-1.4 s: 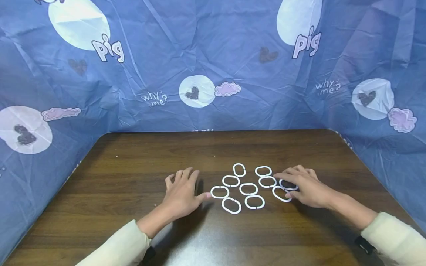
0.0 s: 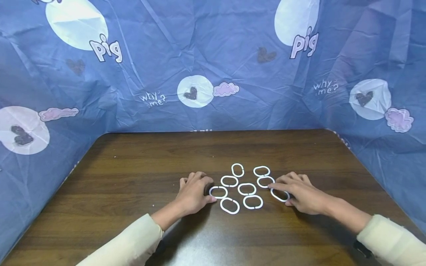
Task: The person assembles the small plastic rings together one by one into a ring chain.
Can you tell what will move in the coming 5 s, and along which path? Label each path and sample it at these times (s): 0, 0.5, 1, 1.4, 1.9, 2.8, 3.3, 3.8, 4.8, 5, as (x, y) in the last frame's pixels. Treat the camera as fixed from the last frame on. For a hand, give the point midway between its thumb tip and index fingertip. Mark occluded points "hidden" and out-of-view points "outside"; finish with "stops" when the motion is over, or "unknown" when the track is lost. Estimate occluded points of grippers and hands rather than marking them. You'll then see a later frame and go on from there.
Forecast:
white plastic ring: (218, 192) (218, 192) (218, 193) (219, 192) (217, 191) (219, 191) (219, 187) (219, 186) (225, 188) (226, 187)
white plastic ring: (280, 194) (280, 194) (280, 194) (280, 194) (279, 195) (281, 198) (281, 198) (274, 188) (258, 176) (253, 174)
right hand: (271, 191) (271, 191) (270, 191) (270, 192) (268, 193) (270, 195) (270, 196) (264, 184) (250, 172) (246, 171)

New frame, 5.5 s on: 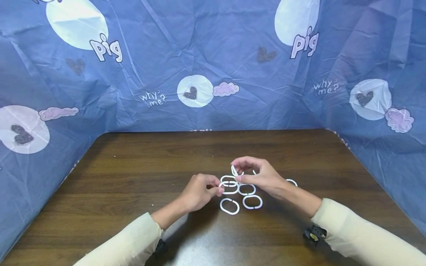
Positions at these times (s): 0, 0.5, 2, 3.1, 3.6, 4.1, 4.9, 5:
white plastic ring: (236, 174) (230, 175) (233, 177) (227, 175) (223, 174) (220, 173) stops
left hand: (220, 188) (222, 187) (219, 183) (221, 177) (218, 176) (214, 175) stops
right hand: (231, 170) (224, 170) (226, 174) (221, 173) (227, 171) (247, 169) (274, 170) (276, 173)

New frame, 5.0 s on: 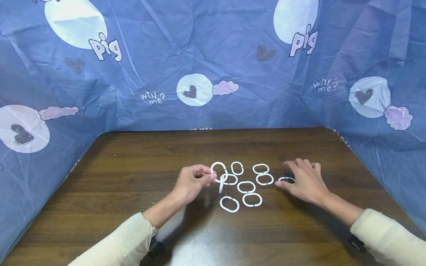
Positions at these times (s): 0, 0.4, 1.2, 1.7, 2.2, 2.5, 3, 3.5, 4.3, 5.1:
white plastic ring: (287, 183) (287, 183) (287, 182) (287, 181) (284, 177) (280, 169) (270, 166) (253, 170) (234, 176) (235, 171)
right hand: (275, 171) (281, 178) (282, 183) (281, 180) (276, 173) (273, 167) (262, 164) (246, 167) (228, 175) (228, 170)

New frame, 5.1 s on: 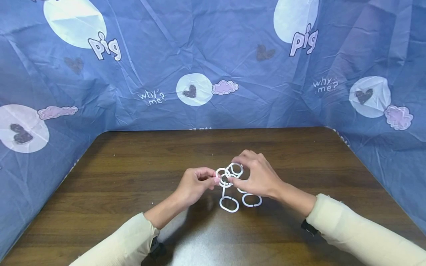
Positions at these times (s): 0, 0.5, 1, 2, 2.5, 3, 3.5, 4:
white plastic ring: (234, 171) (234, 169) (231, 171) (221, 167) stops
left hand: (217, 177) (217, 177) (220, 173) (213, 170) stops
right hand: (227, 170) (228, 168) (226, 169) (246, 163) (257, 170) (259, 178) (257, 180) (257, 181)

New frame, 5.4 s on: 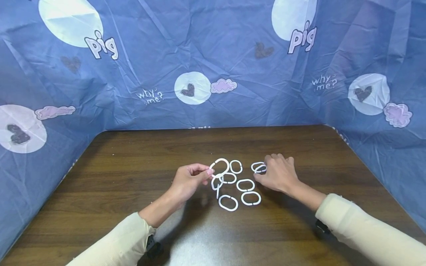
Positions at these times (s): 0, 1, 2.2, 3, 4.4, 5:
white plastic ring: (217, 182) (218, 182) (219, 186) (215, 186) (226, 183) (224, 183)
white plastic ring: (219, 167) (221, 168) (223, 175) (221, 174) (227, 173) (227, 174)
white plastic ring: (262, 169) (246, 157) (218, 161) (222, 164) (220, 166) (218, 167)
right hand: (257, 168) (240, 155) (215, 158) (218, 163) (215, 164) (213, 164)

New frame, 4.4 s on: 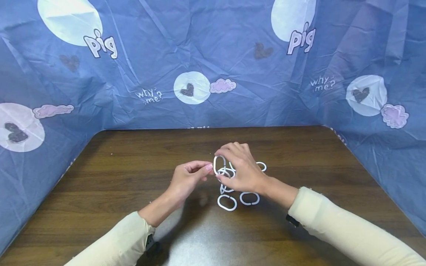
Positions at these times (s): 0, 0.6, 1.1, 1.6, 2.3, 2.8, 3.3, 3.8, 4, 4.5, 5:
white plastic ring: (260, 167) (260, 167) (260, 167) (260, 167) (260, 167) (258, 167) (259, 167) (260, 166) (260, 162) (255, 157) (248, 155)
right hand: (214, 164) (212, 164) (233, 150) (248, 152) (251, 167) (252, 169) (253, 168) (256, 167) (255, 162) (249, 154) (242, 152)

